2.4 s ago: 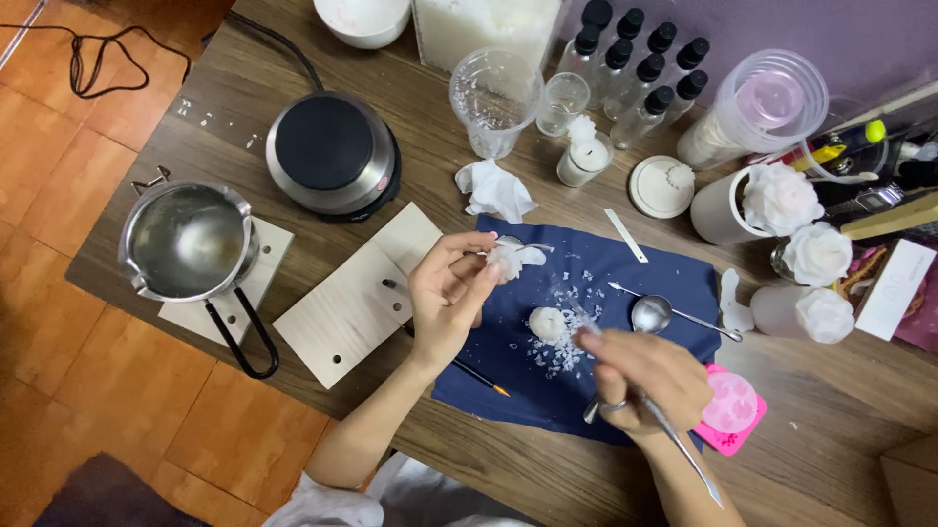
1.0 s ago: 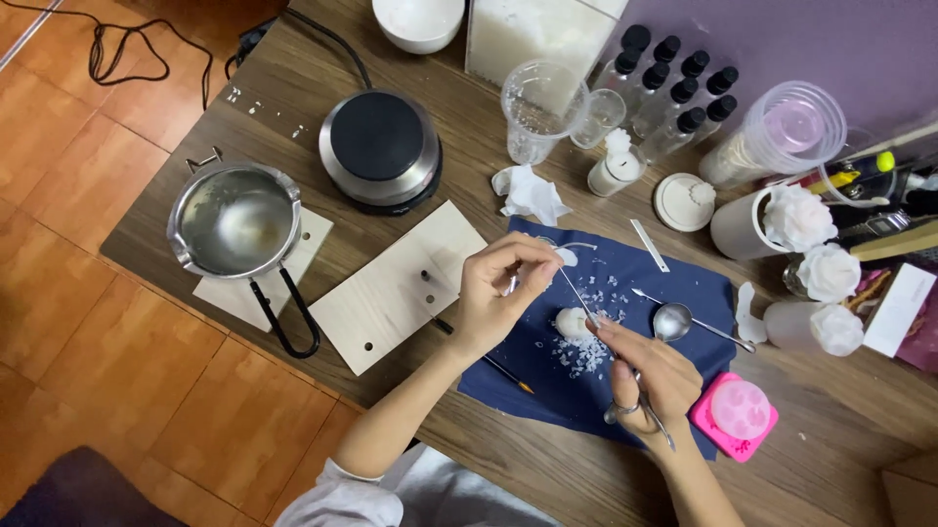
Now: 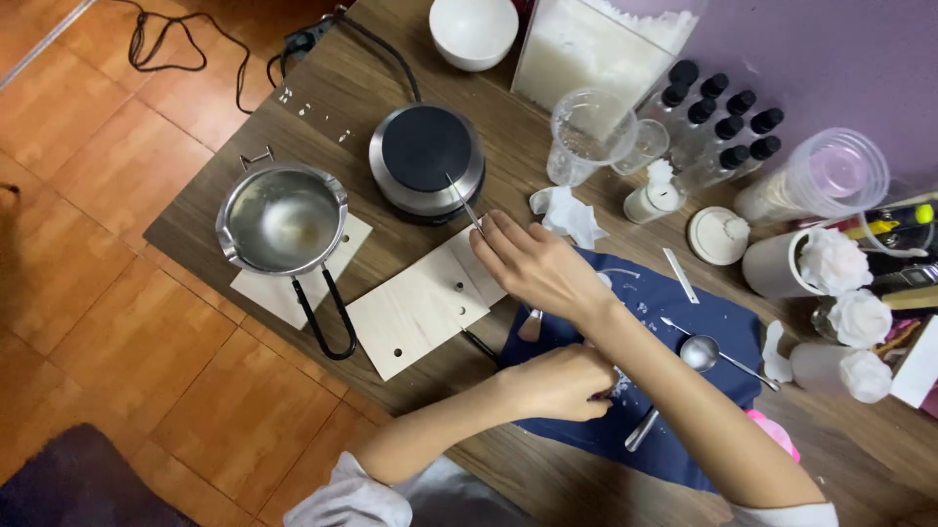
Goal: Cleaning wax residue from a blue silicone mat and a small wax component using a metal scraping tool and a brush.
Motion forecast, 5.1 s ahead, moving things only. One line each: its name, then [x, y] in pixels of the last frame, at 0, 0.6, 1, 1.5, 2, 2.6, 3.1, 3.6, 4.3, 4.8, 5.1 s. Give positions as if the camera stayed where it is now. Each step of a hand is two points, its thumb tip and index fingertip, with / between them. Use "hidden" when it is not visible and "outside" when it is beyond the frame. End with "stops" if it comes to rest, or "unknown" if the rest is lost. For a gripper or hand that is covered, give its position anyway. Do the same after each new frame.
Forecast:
long metal scraping tool: [482, 231] [475, 231] [481, 229] [480, 232] [479, 232] [477, 232] [478, 233] [474, 234] [474, 237] [507, 225] [509, 230]
small white wax flower: hidden hidden [578, 381] [563, 379] [567, 379] [563, 374] [562, 368] [564, 371] stops
left hand: [605, 400]/[585, 400] [609, 388]/[596, 395] [590, 398]/[588, 397] [573, 398]/[562, 397] [584, 401]/[567, 402] [572, 396]/[567, 394] [564, 386]/[588, 362] [567, 393]/[587, 363] [570, 400]/[589, 362] [587, 401]/[582, 369] [582, 403]/[580, 370]
right hand: [486, 247]/[483, 239] [492, 260]/[469, 234] [495, 257]/[478, 231] [491, 261]/[476, 232] [491, 265]/[474, 233] [492, 263]/[473, 234] [490, 265]/[473, 236] [493, 268]/[472, 239] [495, 273]/[472, 242] [507, 226]/[481, 210] [515, 227]/[485, 211]

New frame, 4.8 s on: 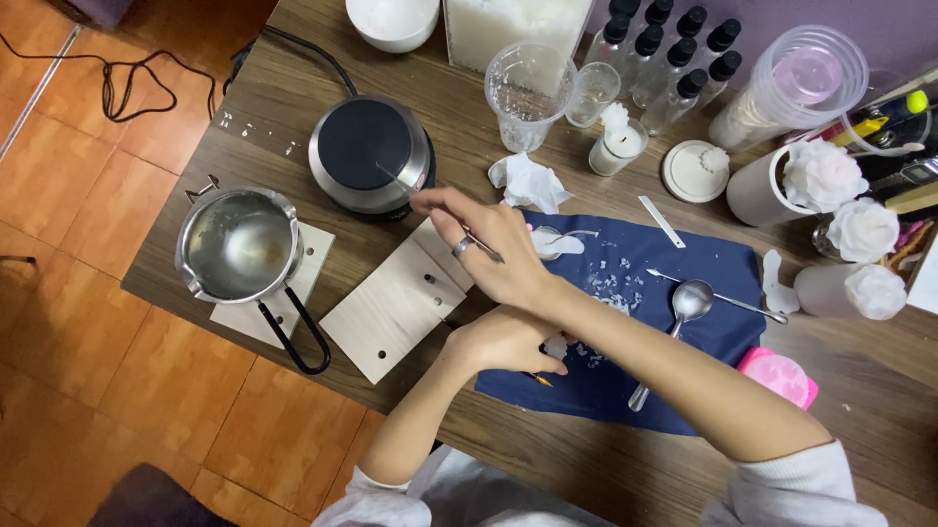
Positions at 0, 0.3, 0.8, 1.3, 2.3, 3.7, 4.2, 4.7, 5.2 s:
long metal scraping tool: [438, 209] [445, 213] [759, 330] [756, 362] [673, 366] [676, 366] [694, 372] [708, 373] [717, 354]
small white wax flower: [554, 346] [554, 347] [583, 300] [595, 262] [592, 261] [600, 266] hidden hidden hidden
left hand: [572, 370]/[567, 337] [566, 372]/[565, 339] [599, 323]/[611, 287] [621, 267]/[607, 245] [610, 258]/[605, 242] [616, 260]/[609, 247] [617, 261]/[615, 250] [620, 272]/[619, 255] [614, 254]/[626, 244]
right hand: [436, 210]/[410, 199] [448, 210]/[418, 198] [708, 287]/[702, 285] [727, 351]/[701, 339] [658, 349]/[642, 328] [654, 352]/[640, 323] [666, 350]/[646, 324] [683, 351]/[651, 324] [671, 329]/[656, 309]

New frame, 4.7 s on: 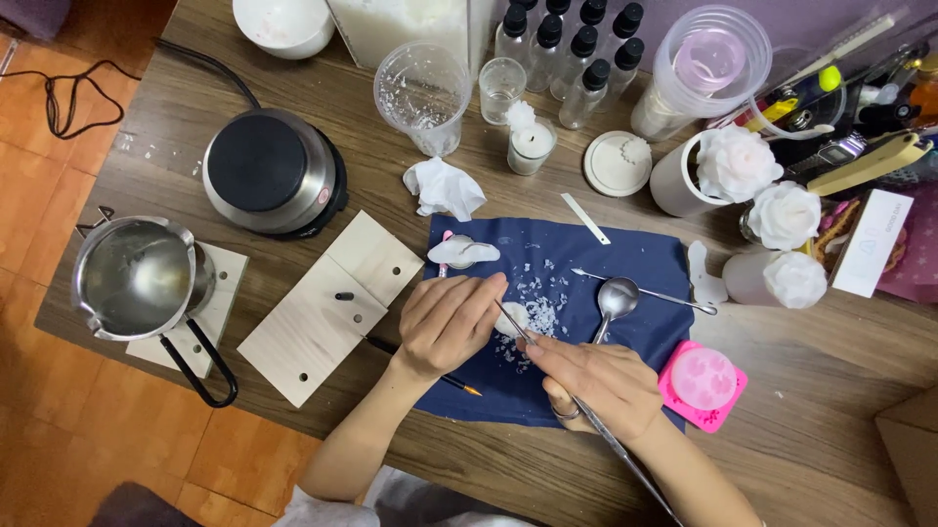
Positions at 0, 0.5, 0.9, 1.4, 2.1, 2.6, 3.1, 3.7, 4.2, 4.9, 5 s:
long metal scraping tool: [582, 405] [597, 381] [596, 382] [604, 381] [601, 364] [605, 333] [659, 283] [666, 308] [680, 302] [338, 256] [339, 250]
small white wax flower: hidden hidden [496, 285] [506, 291] [498, 282] [487, 278] [503, 300] [499, 304] hidden hidden hidden
left hand: [498, 298]/[500, 279] [495, 277]/[505, 267] [501, 278]/[512, 264] [513, 288]/[524, 272] [510, 275]/[515, 260] [503, 267]/[504, 250] [524, 304]/[534, 300] [531, 299]/[534, 308] [558, 327]/[550, 332] [573, 351]/[595, 336] [574, 340]/[599, 331]
right hand: [554, 384]/[530, 352] [551, 356]/[538, 334] [580, 374]/[536, 355] [577, 368]/[547, 355] [555, 336]/[551, 330] [574, 333]/[583, 322] [611, 280]/[602, 286] [606, 299]/[604, 302] [610, 269]/[604, 267] [344, 262]/[349, 270] [339, 256]/[347, 260]

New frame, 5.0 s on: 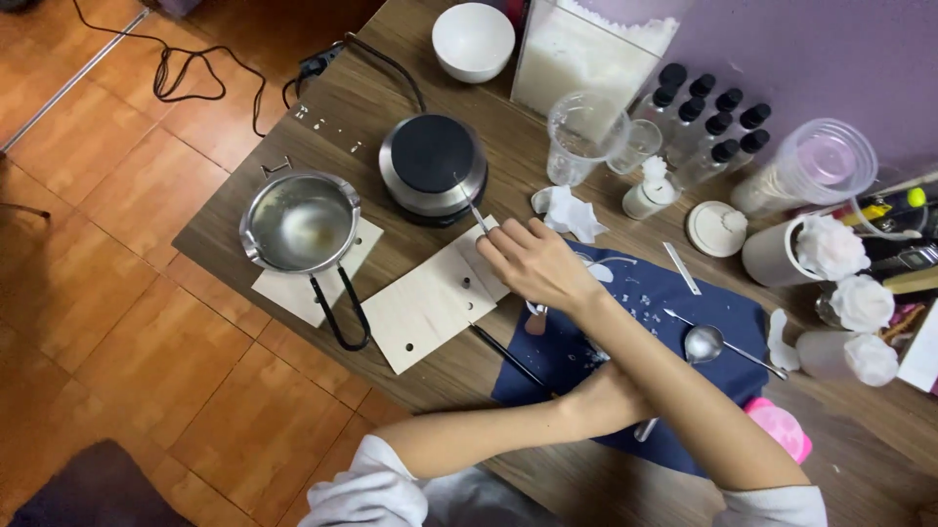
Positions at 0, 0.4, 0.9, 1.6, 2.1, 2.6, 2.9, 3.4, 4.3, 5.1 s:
long metal scraping tool: [492, 242] [491, 242] [491, 240] [484, 229] [484, 233] [477, 234] [482, 236] [501, 190] [475, 234] [905, 366]
left hand: [651, 379]/[677, 376] [646, 381]/[673, 379] [693, 390]/[682, 393] [660, 401]/[654, 406] [652, 390]/[647, 398] [650, 386]/[644, 396] [648, 386]/[641, 397] [640, 385]/[631, 396] [678, 385]/[662, 380] [673, 356]/[698, 316]
right hand: [492, 246]/[496, 252] [491, 245]/[491, 248] [495, 250]/[494, 243] [491, 236]/[491, 232] [493, 240]/[494, 242] [481, 242]/[495, 242] [484, 237]/[492, 236] [491, 195]/[497, 201] [478, 245]/[472, 229] [860, 350]/[805, 327]

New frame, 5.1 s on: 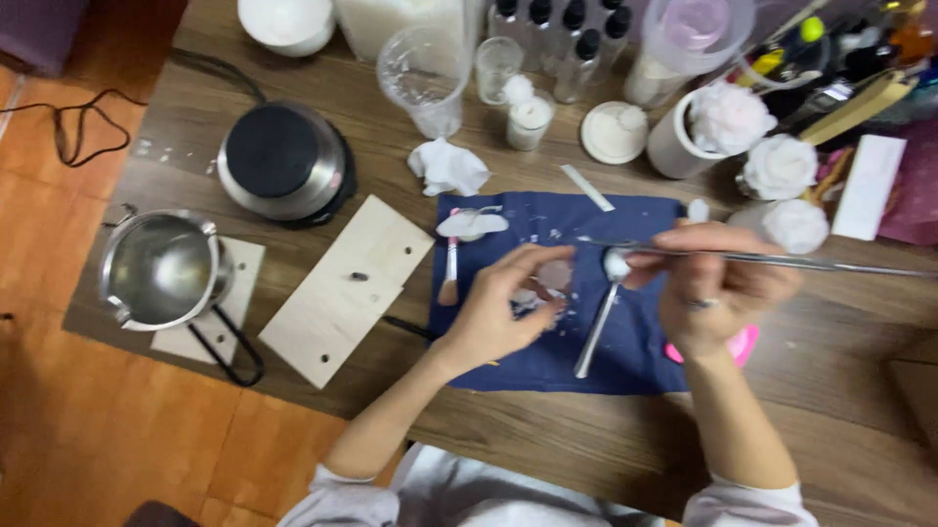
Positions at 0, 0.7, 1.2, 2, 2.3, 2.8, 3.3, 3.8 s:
long metal scraping tool: [755, 259] [627, 335] [612, 326] [607, 335] [606, 335] [621, 331] [622, 278] [618, 300]
small white wax flower: [554, 274] [517, 237] [521, 235] [526, 238] [529, 238] [533, 243] [536, 238] [522, 217]
left hand: [564, 301]/[574, 253] [533, 244]/[525, 210] [531, 243]/[529, 211] [531, 245]/[533, 216] [535, 244]/[536, 217] [536, 245]/[540, 223] [536, 239]/[542, 219] [521, 229]/[528, 199]
right hand: [701, 257]/[663, 239] [578, 307]/[572, 300] [574, 311]/[570, 303] [577, 316]/[566, 302] [572, 319]/[566, 302] [571, 307]/[566, 290] [590, 273]/[582, 260] [582, 260]/[562, 261]

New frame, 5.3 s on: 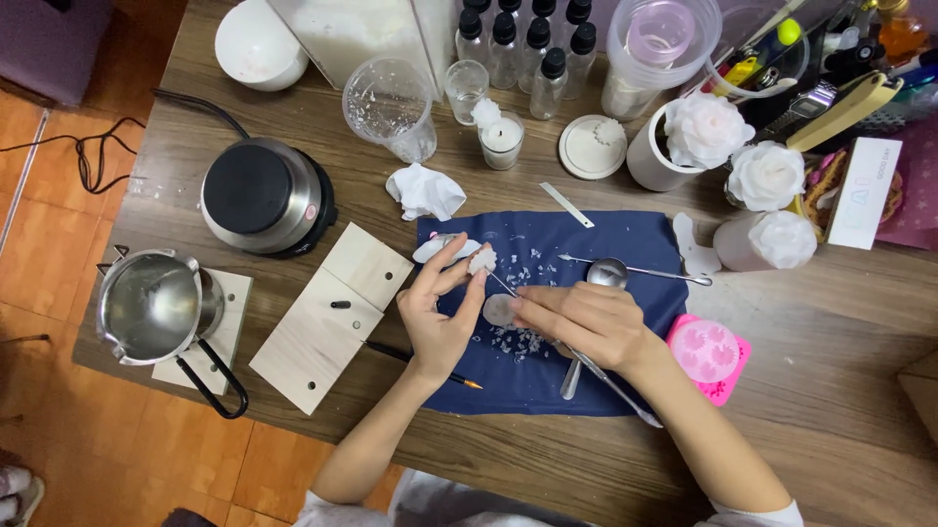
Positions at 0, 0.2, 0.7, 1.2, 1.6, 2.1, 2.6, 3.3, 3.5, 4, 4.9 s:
long metal scraping tool: [572, 348] [577, 344] [567, 348] [562, 344] [560, 352] [549, 353] [575, 351] [607, 350] [600, 368] [615, 358] [626, 353]
small white wax flower: [482, 259] [483, 259] [484, 257] [476, 255] [482, 258] [487, 258] [486, 261] [483, 266] [463, 315] [458, 356] hidden
left hand: [482, 273]/[469, 233] [482, 272]/[468, 232] [483, 270]/[469, 230] [479, 267]/[462, 226] [482, 271]/[469, 231] [488, 271]/[474, 233] [486, 271]/[472, 233] [478, 272]/[465, 235] [462, 314]/[463, 287] [460, 359]/[467, 340] [502, 293]/[511, 296]
right hand: [520, 310]/[516, 309] [520, 316]/[516, 304] [518, 312]/[521, 303] [521, 311]/[508, 304] [550, 332]/[513, 304] [564, 343]/[513, 310] [535, 317]/[512, 309] [545, 328]/[532, 318] [549, 352]/[537, 348] [538, 340]/[530, 335] [560, 333]/[555, 332]

